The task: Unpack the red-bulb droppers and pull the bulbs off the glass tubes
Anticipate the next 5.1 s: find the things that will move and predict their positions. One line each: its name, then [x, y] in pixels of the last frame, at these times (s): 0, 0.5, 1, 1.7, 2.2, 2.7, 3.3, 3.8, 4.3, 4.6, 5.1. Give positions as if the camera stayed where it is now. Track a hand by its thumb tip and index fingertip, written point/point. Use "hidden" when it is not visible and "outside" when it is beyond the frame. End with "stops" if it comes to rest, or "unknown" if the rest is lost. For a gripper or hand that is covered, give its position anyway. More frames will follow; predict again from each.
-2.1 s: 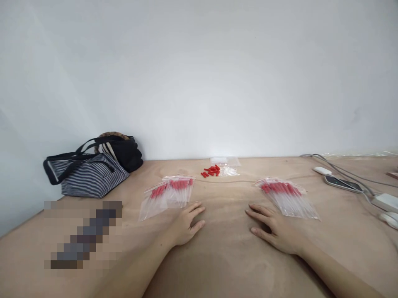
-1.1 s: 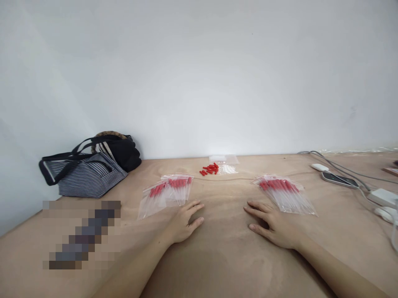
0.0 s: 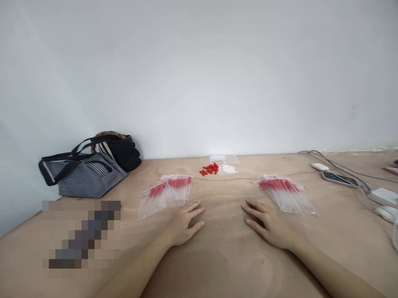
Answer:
clear zip bag for droppers: [154, 200] [150, 203] [156, 198] [155, 189] [215, 200] [223, 216] [217, 225] [218, 212] [213, 203] [215, 200] [218, 197]
left hand: [203, 224]/[206, 210] [172, 189]/[162, 185] [158, 189]/[153, 192] [153, 190]/[152, 190] [209, 204]/[212, 202] [221, 208]/[223, 209] [225, 208]/[227, 210] [227, 228]/[229, 219] [216, 213]/[224, 222] [209, 215]/[218, 219] [215, 212]/[217, 214]
right hand: [249, 222]/[242, 207] [249, 222]/[242, 206] [248, 222]/[242, 207] [249, 222]/[242, 207] [235, 193]/[231, 200] [230, 210]/[232, 199] [227, 215]/[225, 204] [233, 213]/[230, 203] [235, 219]/[225, 211] [233, 224]/[223, 215] [232, 228]/[224, 216]

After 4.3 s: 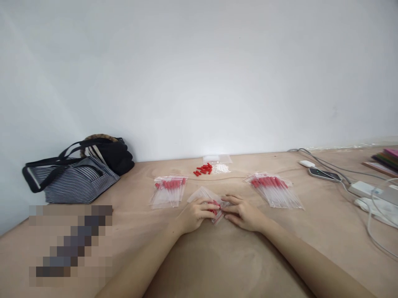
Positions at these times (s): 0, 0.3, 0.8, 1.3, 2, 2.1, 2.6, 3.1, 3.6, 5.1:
clear zip bag for droppers: [206, 203] [208, 200] [210, 197] [220, 201] [221, 200] [221, 200] [220, 201] [218, 202] [222, 205] [210, 215]
left hand: [209, 213]/[218, 221] [203, 215]/[211, 218] [208, 212]/[210, 214] [213, 209]/[208, 218] [218, 210]/[219, 216] [220, 210]/[219, 216] [225, 216]/[221, 220] [225, 218]/[219, 224] [208, 205]/[217, 197] [199, 218]/[206, 208]
right hand: [228, 217]/[219, 210] [225, 222]/[216, 214] [225, 226]/[217, 215] [226, 213]/[224, 217] [220, 216]/[217, 217] [221, 215]/[218, 218] [223, 213]/[222, 219] [223, 209]/[223, 215] [234, 214]/[230, 218] [222, 208]/[219, 207]

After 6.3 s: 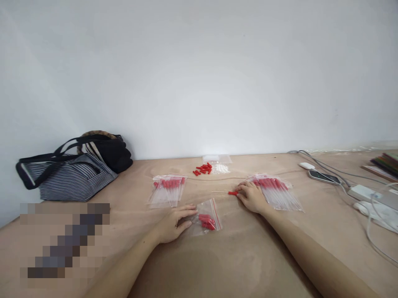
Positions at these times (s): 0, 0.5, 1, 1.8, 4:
clear zip bag for droppers: [204, 219] [204, 219] [204, 219] [204, 219] [201, 234]
left hand: [189, 223]/[199, 214] [189, 223]/[199, 214] [189, 223]/[199, 213] [194, 221]/[200, 208] [208, 223]/[203, 223]
right hand: [238, 194]/[235, 192] [234, 192]/[229, 193] [231, 194]/[225, 194] unknown

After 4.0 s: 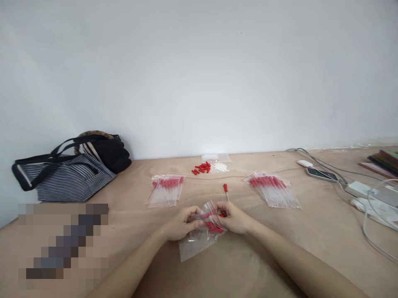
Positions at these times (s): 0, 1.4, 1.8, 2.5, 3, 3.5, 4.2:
pair of red-bulb glass droppers: [220, 214] [229, 195] stops
pair of red-bulb glass droppers: hidden [204, 225] [204, 224] [210, 222] [210, 223] [210, 222] [218, 220]
left hand: [207, 222]/[202, 222] [199, 221]/[195, 221] [200, 220]/[196, 221] [205, 221]/[201, 220] [205, 232]/[204, 222] [204, 233]/[203, 225] [207, 230]/[208, 217]
right hand: [208, 221]/[207, 218] [225, 187]/[227, 186] [225, 187]/[227, 182] [219, 217]/[213, 215] [220, 213]/[218, 209] [225, 224]/[219, 215] [217, 229]/[215, 223]

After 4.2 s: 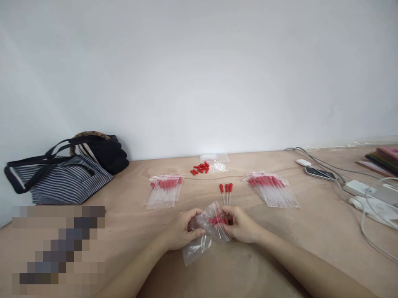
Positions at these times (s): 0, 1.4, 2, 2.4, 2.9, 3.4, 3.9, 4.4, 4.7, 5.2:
clear zip bag for droppers: [205, 233] [201, 231] [195, 220] [184, 226] [152, 203] [186, 184] stops
clear zip bag for droppers: [159, 192] [159, 192] [159, 192] [159, 192] [159, 192] [159, 192] [157, 189] [144, 190] [182, 213] [198, 236]
pair of red-bulb glass droppers: [216, 221] [238, 221] [238, 196] [233, 194] [233, 194] [234, 194] [233, 194] [234, 194] stops
left hand: [205, 232]/[206, 218] [199, 245]/[200, 216] [189, 224]/[189, 209] [180, 222]/[175, 217] [147, 197]/[148, 197] [189, 175]/[196, 174] [163, 187]/[155, 189] [146, 181]/[140, 187] [179, 197]/[174, 202] [200, 210]/[200, 209]
right hand: [215, 230]/[213, 224] [242, 227]/[242, 222] [237, 189]/[236, 188] [231, 188]/[229, 187] [234, 188]/[233, 185] [235, 193]/[233, 191] [234, 193]/[233, 192] [235, 191]/[233, 191] [226, 200]/[223, 197] [213, 233]/[209, 226]

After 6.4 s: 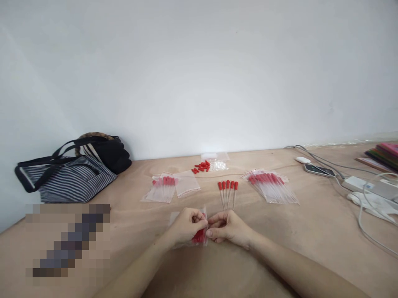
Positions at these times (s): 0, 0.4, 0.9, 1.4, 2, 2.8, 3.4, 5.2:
clear zip bag for droppers: [190, 229] [189, 231] [187, 233] [189, 232] [194, 239] [196, 239] [199, 232] [196, 232]
left hand: [208, 222]/[204, 229] [211, 223]/[207, 230] [212, 217]/[205, 231] [207, 214]/[206, 224] [211, 222]/[215, 226] [214, 222]/[213, 228] [207, 260]/[206, 210] [203, 246]/[207, 221]
right hand: [206, 235]/[205, 229] [208, 233]/[205, 230] [211, 229]/[207, 234] [213, 222]/[212, 232] [216, 224]/[214, 230] [217, 226]/[216, 235] [219, 227]/[216, 223] [211, 234]/[206, 222]

